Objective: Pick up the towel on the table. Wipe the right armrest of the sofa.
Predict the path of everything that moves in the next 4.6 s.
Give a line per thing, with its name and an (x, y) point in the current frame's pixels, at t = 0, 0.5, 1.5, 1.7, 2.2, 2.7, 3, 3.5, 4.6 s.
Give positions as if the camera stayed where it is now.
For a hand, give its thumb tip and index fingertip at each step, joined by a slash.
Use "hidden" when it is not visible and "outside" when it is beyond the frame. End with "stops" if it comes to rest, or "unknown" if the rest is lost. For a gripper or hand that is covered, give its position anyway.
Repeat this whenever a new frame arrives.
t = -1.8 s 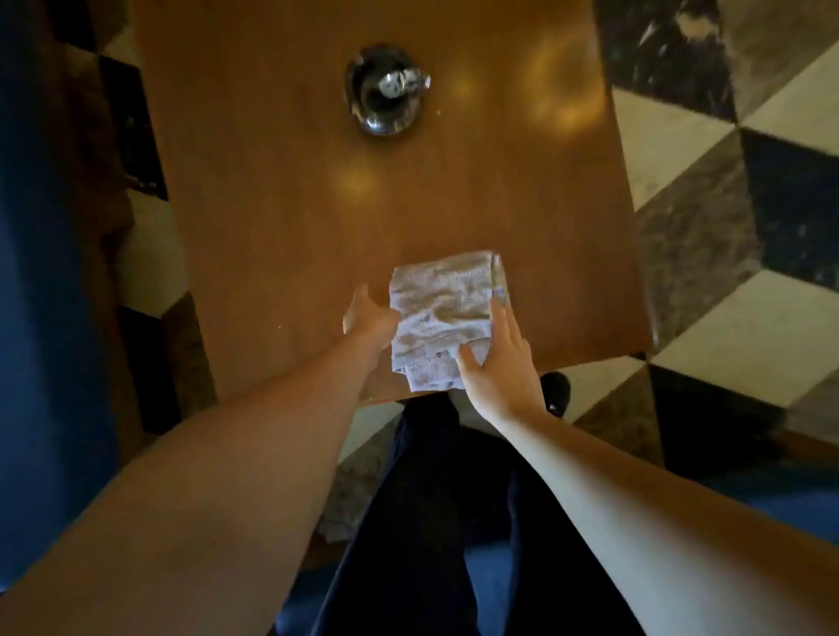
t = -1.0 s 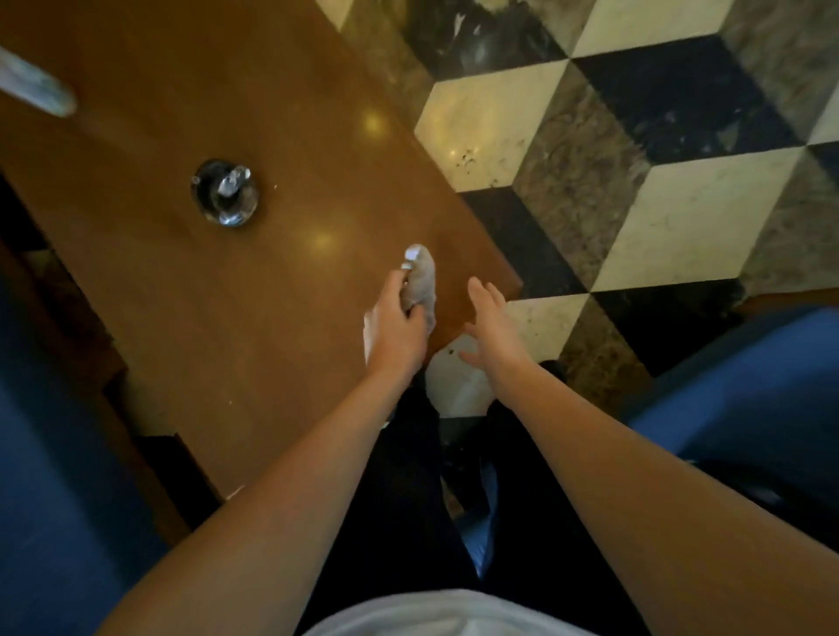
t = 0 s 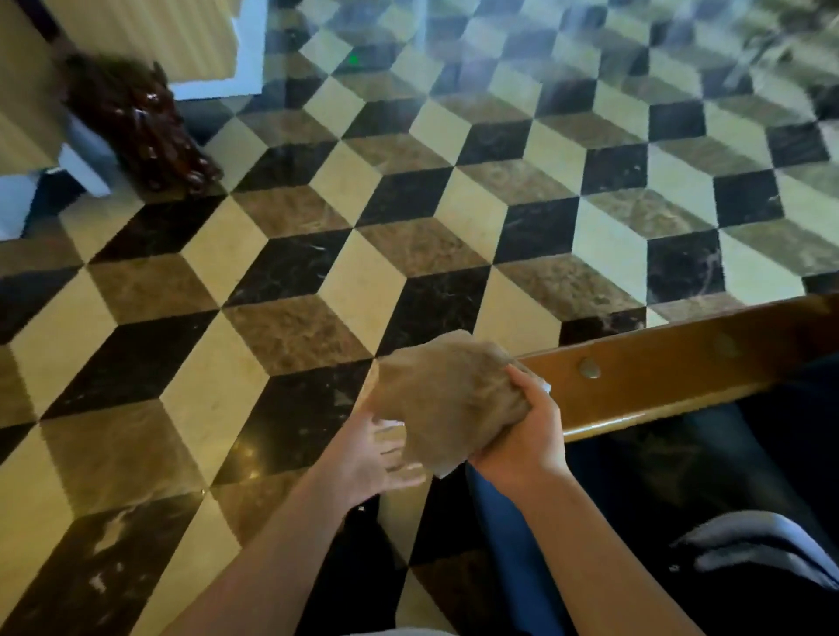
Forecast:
light gray towel: (451, 397) (515, 332) (628, 326) (571, 336) (550, 381) (604, 377) (631, 370) (543, 389) (557, 381)
left hand: (407, 388)/(407, 420) (503, 304)/(504, 309) (670, 282)/(666, 292) (663, 295)/(657, 303) (612, 359)/(631, 381) (661, 345)/(675, 362) (683, 336)/(697, 352) (639, 344)/(648, 358) (653, 336)/(665, 354)
right hand: (500, 369)/(477, 368) (534, 312)/(531, 330) (630, 334)/(633, 346) (578, 340)/(575, 347) (566, 364)/(557, 393) (640, 362)/(630, 394) (616, 331)/(653, 352) (559, 363)/(548, 394) (589, 367)/(569, 389)

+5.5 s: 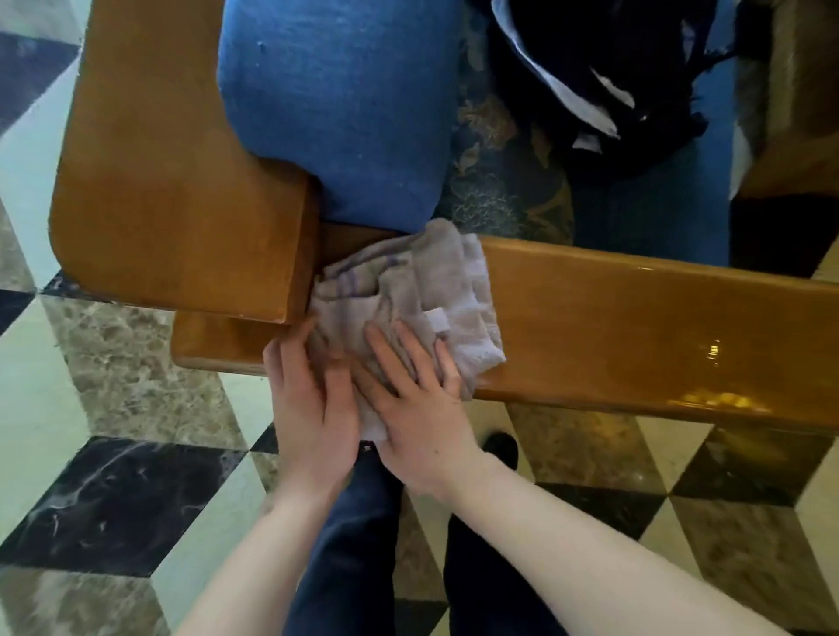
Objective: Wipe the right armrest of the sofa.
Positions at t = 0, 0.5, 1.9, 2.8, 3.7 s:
light gray towel: (405, 319) (576, 328) (416, 323) outside (19, 551)
left hand: (330, 356)/(320, 323) (542, 372)/(516, 326) (353, 364)/(322, 337) (705, 388)/(663, 337) outside
right hand: (371, 414)/(352, 354) (595, 402)/(565, 362) (420, 404)/(387, 365) (785, 399)/(819, 359) outside/(53, 449)

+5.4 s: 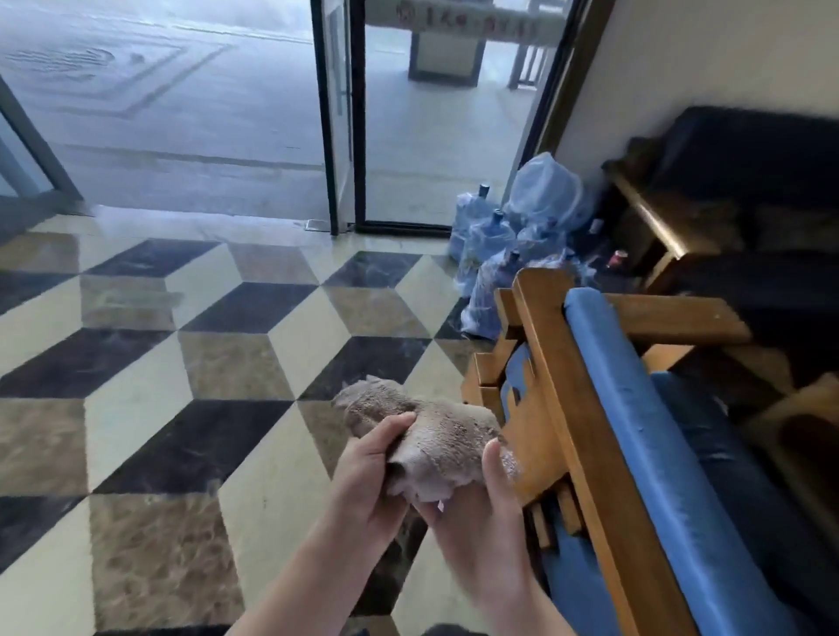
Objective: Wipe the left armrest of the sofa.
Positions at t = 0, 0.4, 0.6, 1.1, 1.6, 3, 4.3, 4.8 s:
light gray towel: (427, 439) (490, 256) (527, 210) (532, 226) (546, 201) (604, 290) (711, 320) (714, 323)
left hand: (424, 422)/(432, 420) (486, 245)/(492, 244) (529, 193)/(534, 190) (525, 208)/(526, 210) (547, 189)/(554, 191) (666, 286)/(673, 294) (746, 305)/(756, 312) (719, 301)/(732, 313)

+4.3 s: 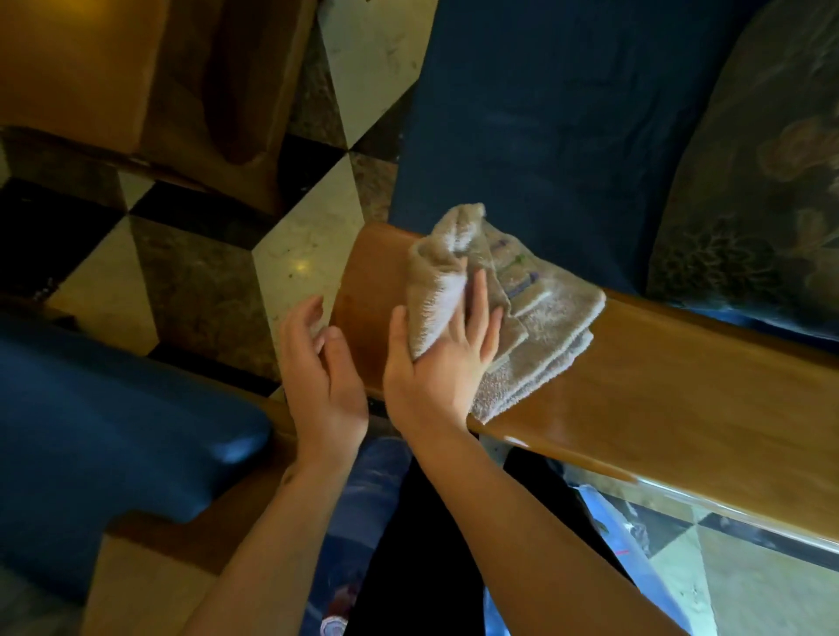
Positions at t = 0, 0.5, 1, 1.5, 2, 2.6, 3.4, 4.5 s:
light gray towel: (499, 312) (439, 316) (732, 417) outside (788, 437) (433, 312) (767, 446) (796, 454)
left hand: (327, 326)/(317, 291) (439, 363)/(415, 309) (642, 409)/(627, 350) (676, 439)/(671, 384) (479, 362)/(432, 310) (354, 331)/(331, 296) (740, 412)/(703, 363) (517, 372)/(495, 332)
right hand: (401, 307)/(448, 260) (420, 421)/(390, 362) (692, 489)/(677, 427) outside (673, 456)/(721, 400) (388, 397)/(372, 325) (726, 514)/(713, 455) (661, 425)/(748, 408)

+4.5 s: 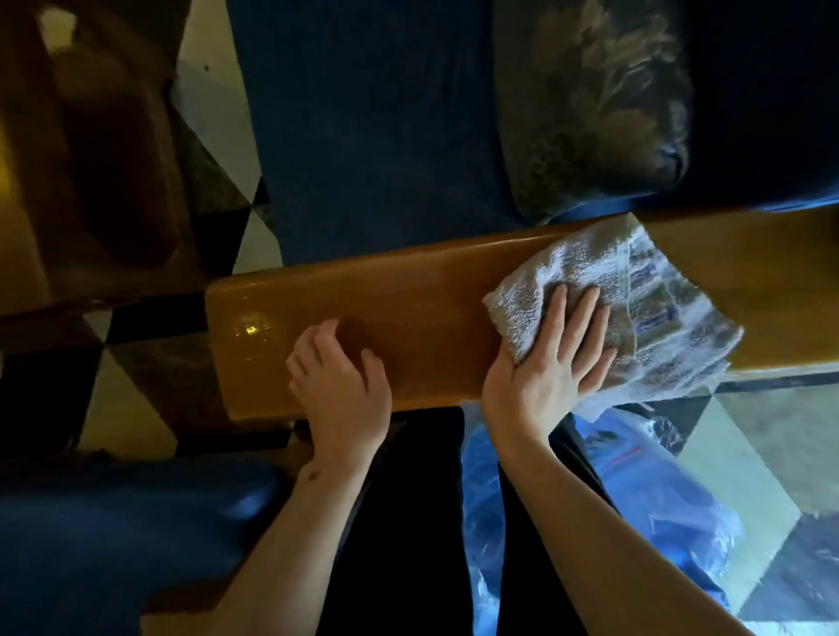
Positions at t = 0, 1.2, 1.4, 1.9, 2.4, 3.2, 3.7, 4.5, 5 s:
light gray towel: (616, 315) (158, 514) (109, 619) outside outside outside outside outside outside
left hand: (366, 351)/(336, 326) (172, 592)/(142, 575) outside outside outside outside outside outside outside
right hand: (509, 339)/(568, 292) (120, 454)/(135, 480) (55, 578)/(81, 607) outside outside outside outside outside outside

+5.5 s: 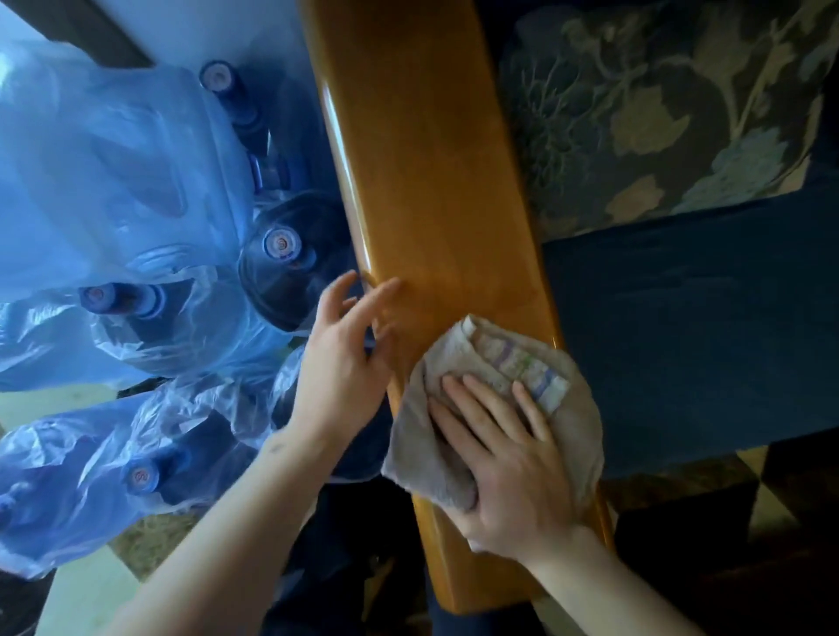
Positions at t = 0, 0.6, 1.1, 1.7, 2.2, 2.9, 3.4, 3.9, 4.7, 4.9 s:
light gray towel: (496, 413) (394, 40) (398, 60) (511, 535) (515, 487) (400, 26) (472, 296) outside hidden hidden
left hand: (389, 330)/(396, 283) (372, 183)/(332, 140) (349, 221)/(345, 176) (387, 456)/(433, 400) (409, 331)/(414, 271) (391, 211)/(350, 180) (403, 408)/(396, 394) outside/(387, 614) unknown
right hand: (429, 465)/(430, 396) (331, 63)/(346, 4) (343, 94)/(357, 29) (442, 536)/(495, 497) (436, 485)/(483, 427) (331, 52)/outside (404, 351)/(416, 276) outside unknown

